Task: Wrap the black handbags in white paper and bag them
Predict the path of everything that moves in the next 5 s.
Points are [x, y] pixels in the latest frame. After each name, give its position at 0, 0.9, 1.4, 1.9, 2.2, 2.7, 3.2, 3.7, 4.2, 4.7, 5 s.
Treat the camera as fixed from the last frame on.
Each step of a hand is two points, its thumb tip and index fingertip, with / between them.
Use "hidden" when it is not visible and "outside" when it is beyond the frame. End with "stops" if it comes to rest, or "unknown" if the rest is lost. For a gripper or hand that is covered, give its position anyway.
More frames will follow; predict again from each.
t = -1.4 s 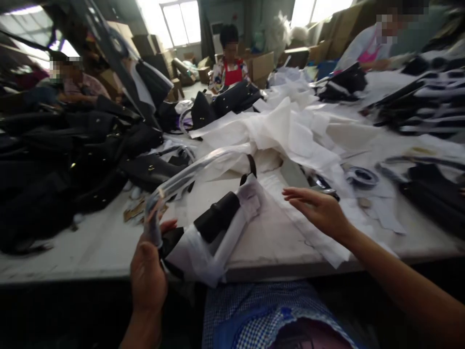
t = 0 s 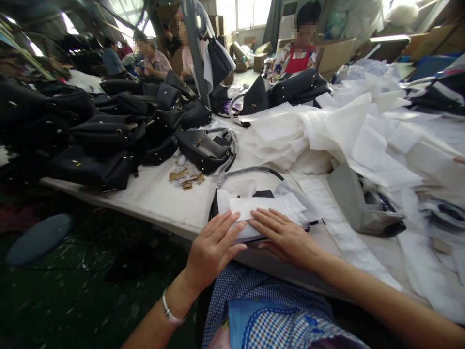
black handbag wrapped in white paper: [258, 211] [259, 217] [263, 212] [265, 196] [266, 202] [264, 200] [261, 200] [258, 205] stops
left hand: [241, 247]/[245, 223] [231, 245]/[249, 229] [238, 241]/[246, 219] [229, 215]/[240, 189] [230, 220]/[241, 194] [231, 218]/[240, 193] [232, 218]/[241, 194] [233, 226]/[244, 205] [233, 231]/[245, 214] stops
right hand: [260, 244]/[248, 223] [257, 255]/[252, 256] [262, 249]/[261, 246] [241, 241]/[231, 227] [239, 227]/[236, 226] [239, 225]/[234, 215] [245, 226]/[240, 224] [251, 241]/[247, 232] [258, 247]/[254, 245] [262, 257]/[254, 250] [264, 263]/[253, 255]

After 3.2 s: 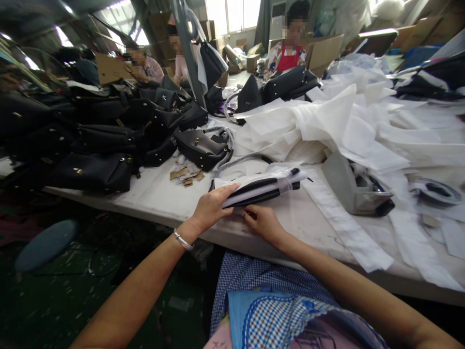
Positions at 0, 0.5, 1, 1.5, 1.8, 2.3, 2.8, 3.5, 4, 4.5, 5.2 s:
black handbag wrapped in white paper: [258, 188] [256, 194] [255, 195] [254, 194] [253, 195] [252, 195] [250, 193] [245, 196] [249, 195] [250, 196] [253, 196]
short translucent white wrapping strip: hidden hidden hidden hidden hidden hidden hidden [220, 165] [224, 159] [227, 176] [234, 209]
left hand: [232, 207]/[238, 184] [233, 215]/[242, 194] [233, 220]/[243, 203] [234, 220]/[244, 204] [234, 221]/[244, 203] [234, 220]/[243, 204] [235, 217]/[243, 204] [234, 215]/[244, 206] [233, 220]/[243, 210] [232, 220]/[243, 211] [228, 223]/[234, 210]
right hand: [245, 214]/[240, 213] [251, 228]/[247, 220] [258, 233]/[254, 232] [262, 242]/[254, 236] [264, 247]/[253, 240] [274, 262]/[262, 256] [280, 254]/[264, 246] [228, 160]/[226, 161] [229, 150]/[231, 152] unknown

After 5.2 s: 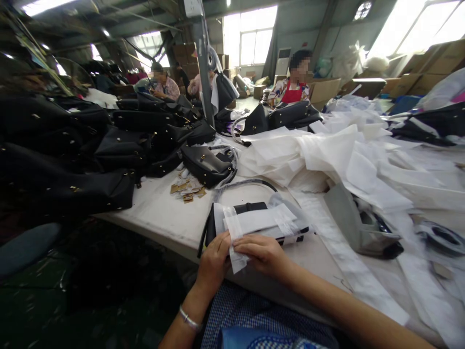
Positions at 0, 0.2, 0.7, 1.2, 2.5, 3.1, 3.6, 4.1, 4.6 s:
short translucent white wrapping strip: [235, 236] [233, 237] [233, 238] [235, 241] [237, 247] [241, 248] [239, 256] stops
left hand: [227, 249]/[234, 236] [224, 249]/[233, 231] [232, 251]/[237, 233] [233, 252]/[237, 233] [227, 251]/[238, 235] [230, 253]/[241, 240] [230, 252]/[240, 238] [231, 255]/[239, 234] [236, 253]/[242, 238]
right hand: [246, 252]/[233, 252] [246, 257]/[234, 257] [244, 274]/[234, 261] [242, 270]/[235, 259] [245, 234]/[233, 227] [230, 222]/[224, 215] [250, 255]/[237, 250] [245, 258]/[237, 259] [253, 269]/[240, 266]

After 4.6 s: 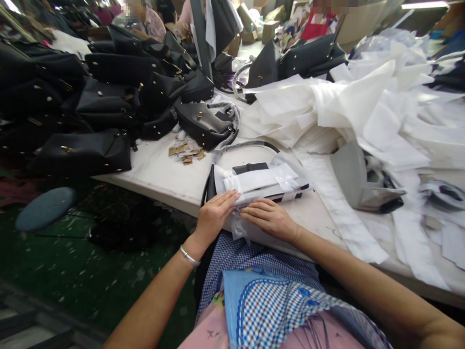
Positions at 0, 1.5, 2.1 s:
short translucent white wrapping strip: [238, 207] [232, 196] [235, 199]
left hand: [235, 207]/[242, 194] [234, 208]/[238, 199] [231, 207]/[233, 197]
right hand: [251, 220]/[239, 218] [242, 200]/[236, 201] [234, 194]/[235, 193]

